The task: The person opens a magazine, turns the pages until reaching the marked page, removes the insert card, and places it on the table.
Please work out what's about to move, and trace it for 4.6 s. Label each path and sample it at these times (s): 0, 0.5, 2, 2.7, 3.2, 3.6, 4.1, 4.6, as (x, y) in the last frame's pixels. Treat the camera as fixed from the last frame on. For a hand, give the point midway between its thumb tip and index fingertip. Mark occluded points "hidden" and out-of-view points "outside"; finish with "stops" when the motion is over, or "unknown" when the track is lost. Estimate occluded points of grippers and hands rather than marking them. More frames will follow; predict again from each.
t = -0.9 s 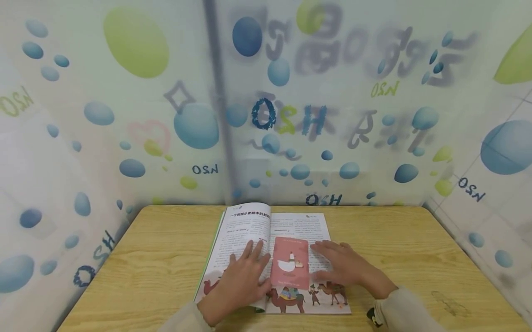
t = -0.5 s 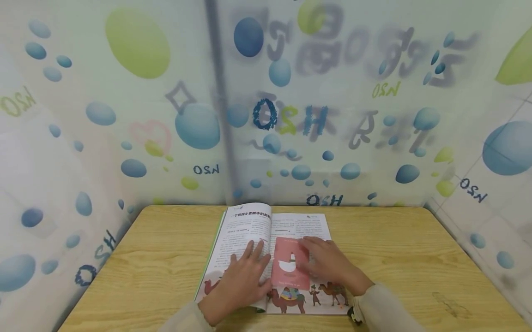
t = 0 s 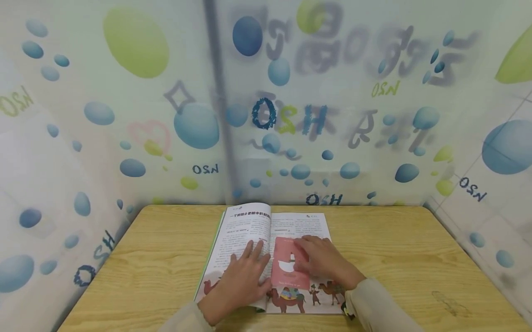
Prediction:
pink card with white duck: (291, 263) (291, 263) (288, 269) (314, 258) (349, 254) (370, 257) stops
right hand: (290, 253) (289, 254) (292, 247) (317, 235) (350, 230) (367, 233) (365, 241) (360, 242)

